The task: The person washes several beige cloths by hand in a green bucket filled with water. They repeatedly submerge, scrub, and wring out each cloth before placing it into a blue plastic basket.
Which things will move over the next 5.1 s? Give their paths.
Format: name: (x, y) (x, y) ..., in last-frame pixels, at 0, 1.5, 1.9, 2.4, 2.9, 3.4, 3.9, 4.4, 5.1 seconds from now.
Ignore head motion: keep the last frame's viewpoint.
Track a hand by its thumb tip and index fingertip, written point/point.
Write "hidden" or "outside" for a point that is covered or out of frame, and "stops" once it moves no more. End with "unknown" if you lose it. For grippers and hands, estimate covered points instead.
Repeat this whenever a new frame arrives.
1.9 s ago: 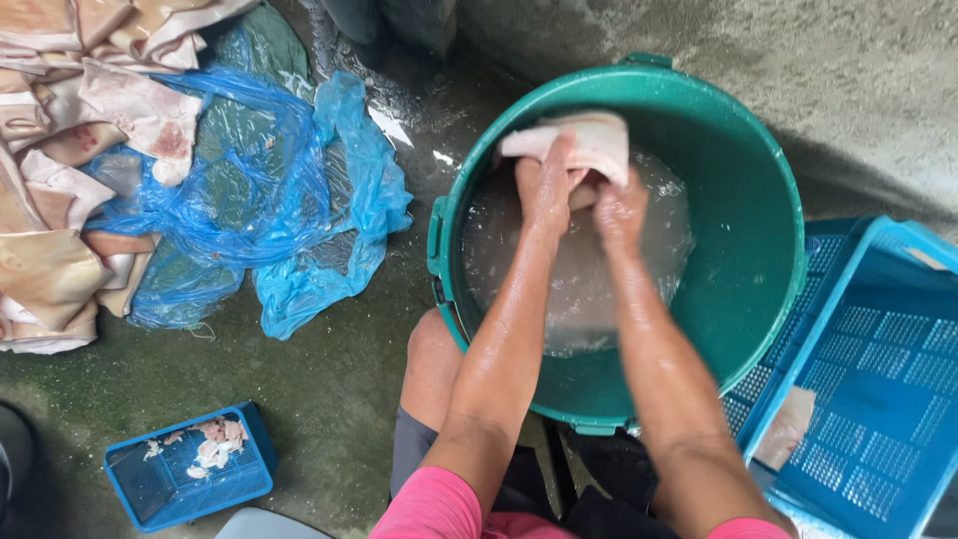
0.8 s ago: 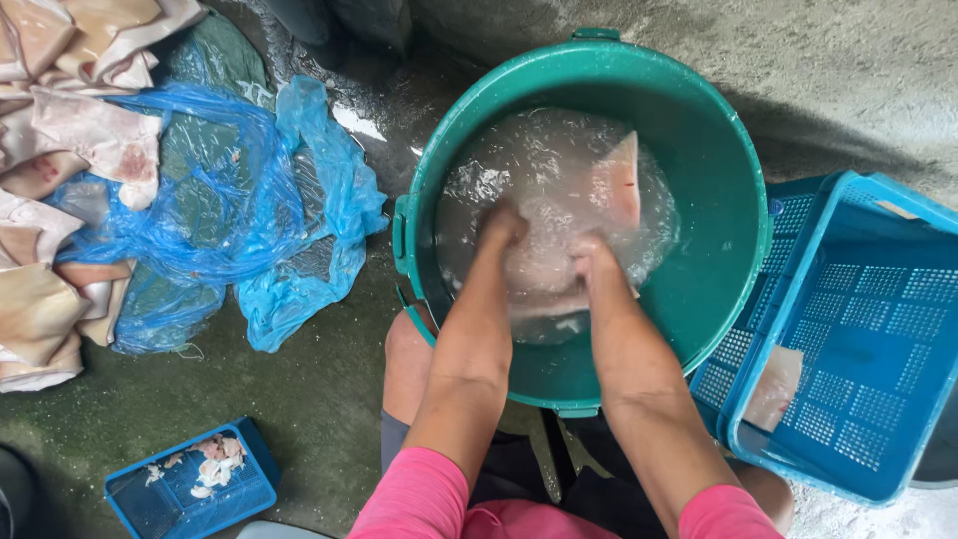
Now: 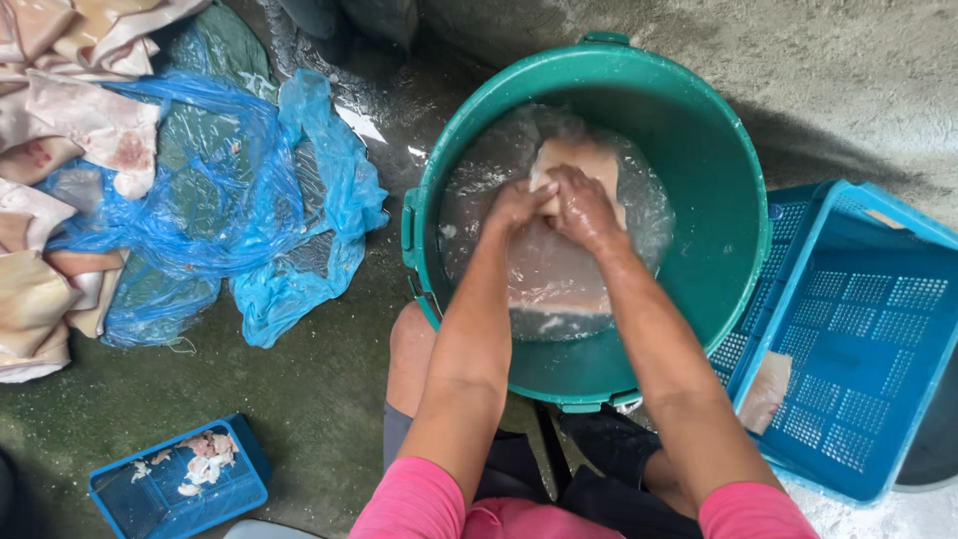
beige skin sheet with long red number stamp: (578, 172) (745, 208) (810, 257) (890, 365) (731, 356) (742, 354) (758, 383) stops
left hand: (555, 184)/(556, 191) (617, 185)/(628, 170) (686, 224)/(680, 203) (816, 342)/(809, 301) (697, 347)/(673, 302) (737, 377)/(725, 311) (714, 238)/(747, 169) (503, 202)/(510, 176) (511, 164)/(489, 173)
right hand: (549, 215)/(551, 173) (860, 183)/(902, 161) (922, 256)/(953, 252) outside (772, 361)/(785, 363) (779, 366)/(784, 361) (765, 234)/(783, 218) (505, 299)/(503, 278) (564, 202)/(553, 199)

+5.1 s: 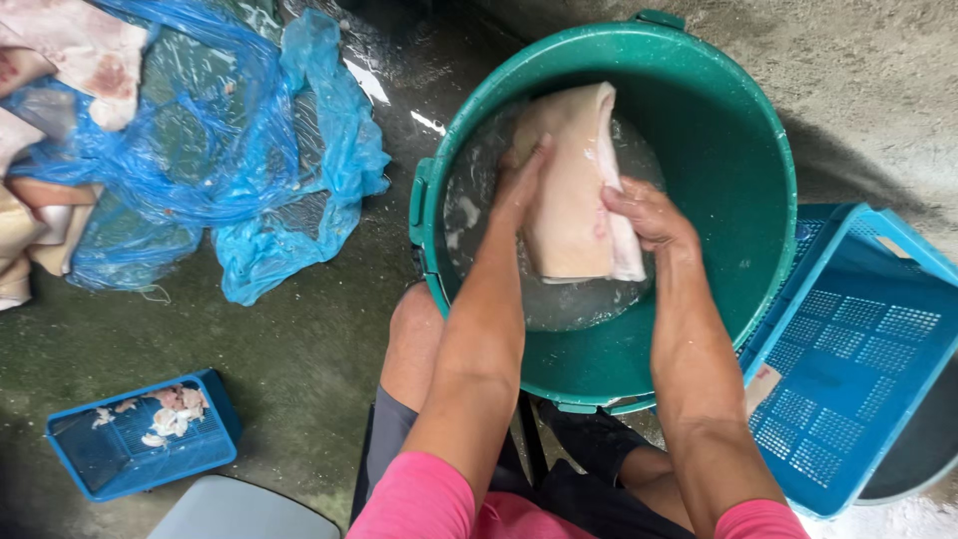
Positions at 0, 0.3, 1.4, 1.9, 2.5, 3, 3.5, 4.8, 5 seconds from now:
beige skin sheet with small red mark: (576, 187) (536, 197) (570, 187) (569, 202) (571, 231) (554, 238) (546, 259) (617, 226) (815, 226)
left hand: (547, 144)/(515, 148) (509, 143)/(536, 155) (535, 161)/(545, 162) (558, 156)/(558, 141) (560, 216)/(557, 215) (553, 165)/(556, 170) (543, 190)/(540, 206) (554, 96)/(544, 115) (580, 109)/(623, 114)
right hand: (603, 195)/(589, 188) (547, 226)/(543, 195) (556, 212)/(559, 175) (628, 157)/(599, 157) (626, 206)/(599, 223) (549, 197)/(551, 166) (543, 186)/(549, 173) (646, 264)/(657, 237) (859, 287)/(877, 244)

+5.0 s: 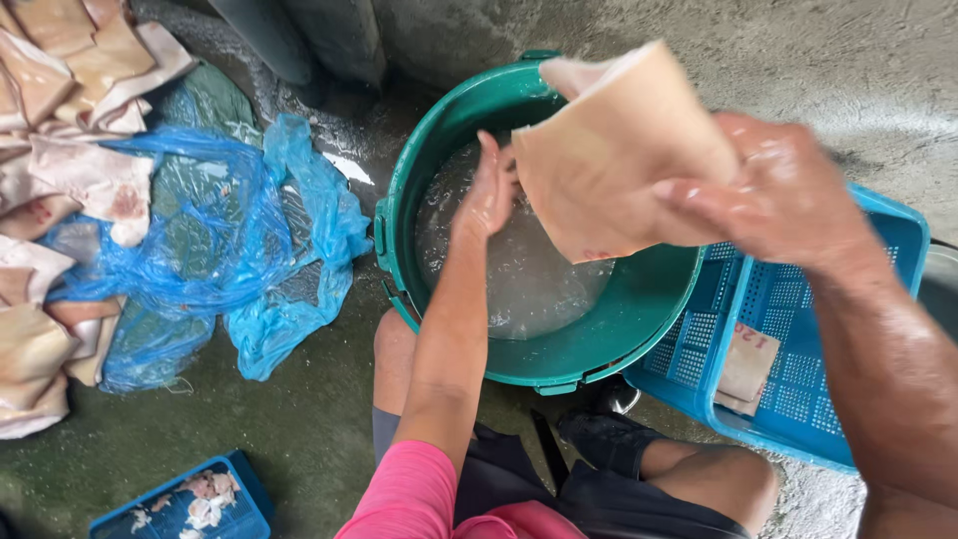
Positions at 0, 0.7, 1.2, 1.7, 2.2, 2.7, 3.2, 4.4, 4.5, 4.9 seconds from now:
beige skin sheet with small red mark: (621, 157) (689, 157) (698, 170) (789, 232) (812, 327) (699, 341) (685, 340) (740, 374) stops
left hand: (480, 135)/(529, 135) (583, 178)/(595, 168) (591, 191)/(596, 187) (664, 251)/(658, 218) (753, 315)/(749, 304) (667, 331)/(664, 316) (651, 351)/(652, 308) (479, 233)/(473, 186) (483, 239)/(475, 202) (472, 248)/(470, 250)
right hand: (661, 191)/(675, 160) (760, 167)/(784, 141) (768, 186)/(791, 164) (871, 265)/(888, 254) (871, 366)/(870, 363) (740, 372)/(741, 372) (729, 376)/(733, 354) (496, 230)/(508, 184) (492, 237)/(510, 190) (528, 268)/(545, 240)

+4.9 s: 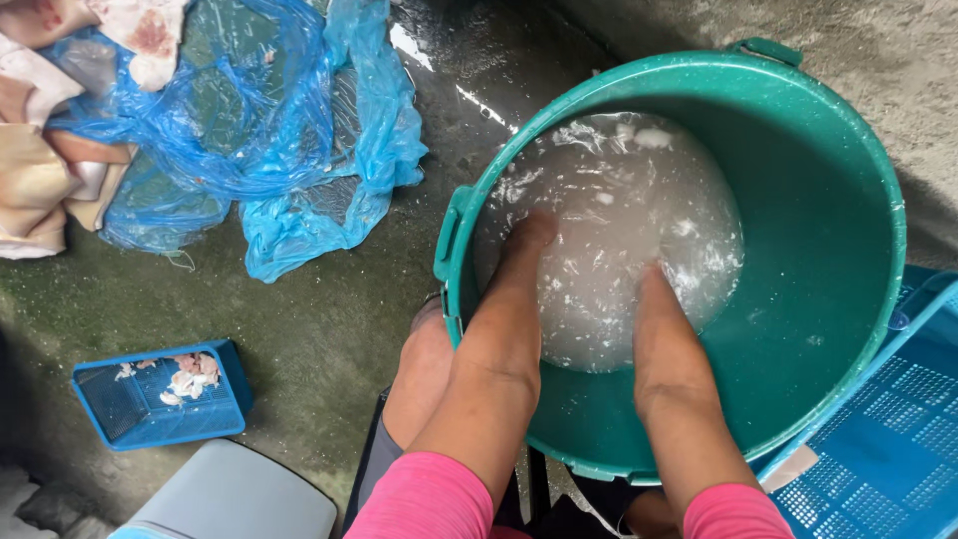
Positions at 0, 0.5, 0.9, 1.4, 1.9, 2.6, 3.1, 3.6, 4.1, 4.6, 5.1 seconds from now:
beige skin sheet with ragged white edge: hidden (585, 273) (680, 231) (606, 218) (599, 225) (618, 203) (614, 249) (715, 297) (786, 288) (805, 318) (655, 259)
left hand: (552, 221)/(546, 219) (553, 205)/(537, 208) (580, 182)/(599, 194) (554, 192)/(575, 193) (567, 200)/(583, 196) (590, 198)/(602, 191) (622, 254)/(608, 254) (632, 199)/(646, 209) (621, 201)/(668, 201) (658, 250)/(686, 244) (616, 245)/(590, 226)
right hand: (603, 262)/(634, 235) (608, 257)/(621, 237) (767, 232)/(734, 186) (688, 194)/(699, 197) (618, 198)/(624, 183) (616, 227)/(618, 215) (612, 253)/(621, 237) (780, 382)/(801, 315) outside outside (723, 252)/(734, 242)

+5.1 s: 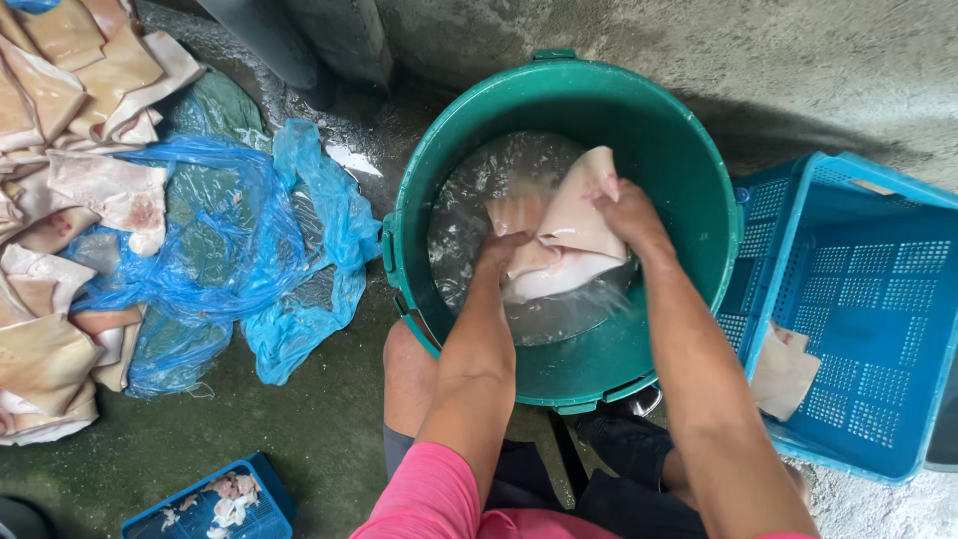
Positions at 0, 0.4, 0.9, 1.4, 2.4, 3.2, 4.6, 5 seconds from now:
beige skin sheet with ragged white edge: (563, 228) (530, 250) (527, 219) (568, 219) (703, 175) (867, 213) (712, 354) (776, 375)
left hand: (531, 231)/(513, 228) (500, 238)/(475, 236) (499, 235)/(477, 218) (528, 243)/(515, 236) (626, 200)/(620, 188) (713, 206)/(715, 171) (685, 352)/(675, 297) (794, 329)/(804, 257)
right hand: (595, 196)/(607, 189) (516, 227)/(525, 207) (569, 228)/(572, 227) (618, 209)/(619, 190) (790, 200)/(832, 159) outside (764, 384)/(769, 373) (826, 317)/(847, 307)

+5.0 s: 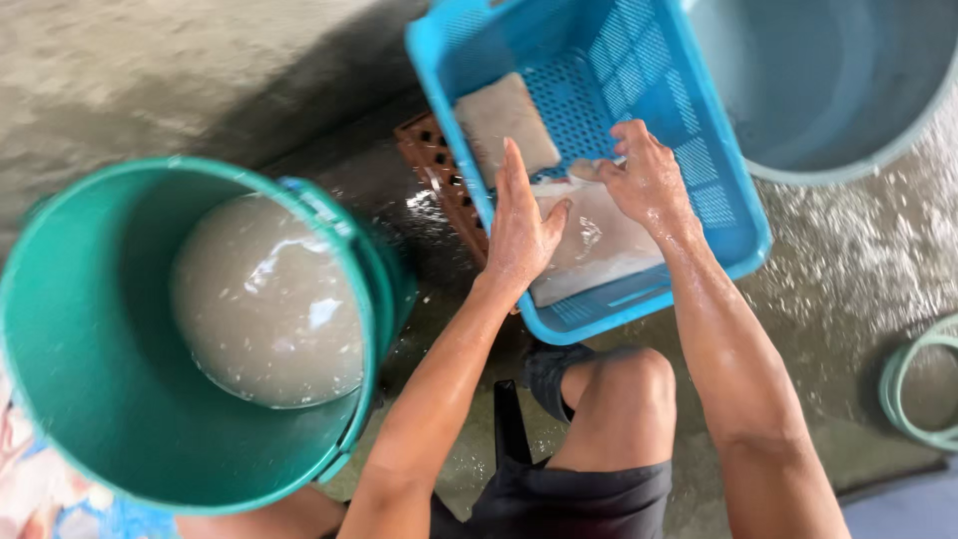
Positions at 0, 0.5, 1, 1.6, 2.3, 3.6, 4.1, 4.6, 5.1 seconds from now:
pale skin sheet with reddish blotches: hidden hidden hidden hidden hidden (324, 257) (334, 268) (349, 262) (299, 250)
left hand: (567, 206)/(505, 139) (231, 293)/(107, 271) (269, 313)/(226, 289) (316, 308)/(310, 304) (301, 295)/(289, 301) (331, 274)/(335, 267) (318, 302)/(333, 299) (350, 253)/(352, 248) (291, 283)/(293, 284)
right hand: (599, 162)/(618, 130) (195, 285)/(174, 233) (271, 305)/(248, 256) (375, 264)/(382, 241) (332, 257)/(341, 249) (301, 251)/(296, 253) (341, 324)/(345, 328) (319, 261)/(317, 250) (309, 262)/(288, 234)

